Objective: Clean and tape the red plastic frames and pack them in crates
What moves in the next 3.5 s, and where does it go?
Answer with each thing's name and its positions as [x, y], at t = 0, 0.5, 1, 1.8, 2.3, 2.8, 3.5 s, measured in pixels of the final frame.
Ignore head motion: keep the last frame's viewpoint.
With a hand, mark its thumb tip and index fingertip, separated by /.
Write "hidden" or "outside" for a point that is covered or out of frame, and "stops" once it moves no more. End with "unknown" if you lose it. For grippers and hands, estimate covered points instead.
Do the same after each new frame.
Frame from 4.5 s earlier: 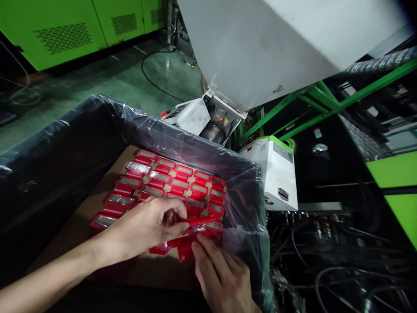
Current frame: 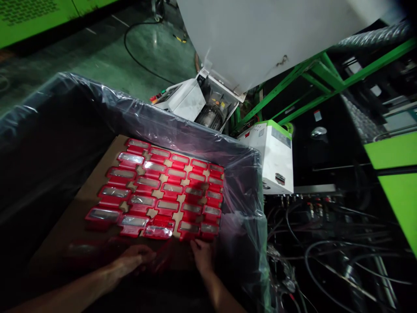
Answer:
red plastic frame with clear window: [156, 258] [176, 255] [182, 254] [179, 258] stops
left hand: [157, 251]/[150, 259] [175, 250]/[173, 253] [166, 252]/[178, 245] [155, 223]/[161, 222] [145, 269]/[148, 265] [144, 272]/[149, 267] [114, 266]/[125, 243]
right hand: [189, 239]/[188, 244] [196, 257]/[194, 254] [198, 252]/[195, 247] [194, 247]/[192, 242] [177, 255]/[175, 246] unknown

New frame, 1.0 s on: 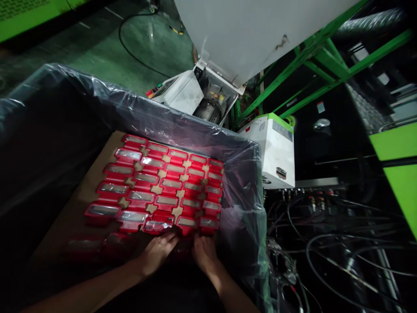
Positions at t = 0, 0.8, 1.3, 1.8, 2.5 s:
left hand: [165, 247]/[177, 239] [154, 219]/[159, 217] [145, 263]/[148, 259] [144, 266]/[149, 261] [114, 260]/[124, 239]
right hand: [197, 246]/[195, 242] [194, 242]/[191, 236] [176, 249]/[174, 241] unknown

